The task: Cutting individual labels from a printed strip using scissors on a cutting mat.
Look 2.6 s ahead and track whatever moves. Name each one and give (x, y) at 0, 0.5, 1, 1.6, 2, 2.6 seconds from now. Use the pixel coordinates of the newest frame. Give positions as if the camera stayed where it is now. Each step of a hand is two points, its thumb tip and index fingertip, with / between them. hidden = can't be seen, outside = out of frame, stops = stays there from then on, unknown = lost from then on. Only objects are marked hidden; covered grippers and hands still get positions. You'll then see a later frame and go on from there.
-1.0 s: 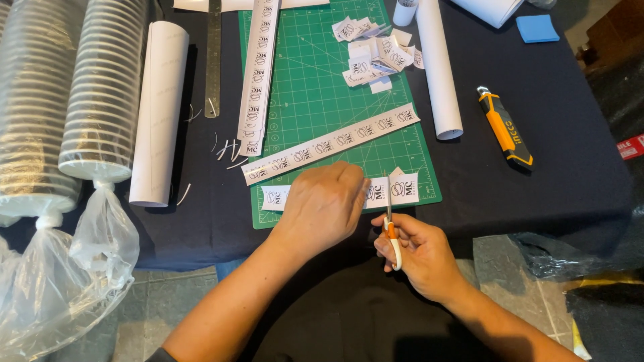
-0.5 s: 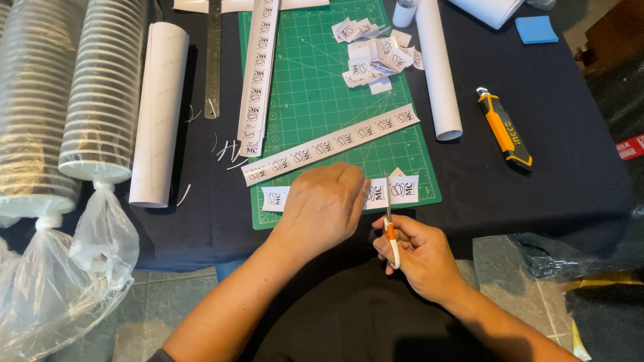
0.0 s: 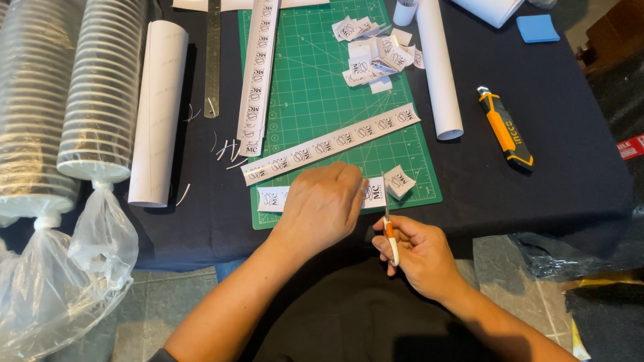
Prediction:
orange and white scissors: (388, 227) (425, 194) (396, 232) (390, 231) stops
short printed label strip: (322, 196) (337, 202) (338, 190) (347, 198) stops
right hand: (375, 243)/(374, 231) (400, 203)/(408, 184) (382, 249)/(374, 230) (375, 247)/(370, 228) stops

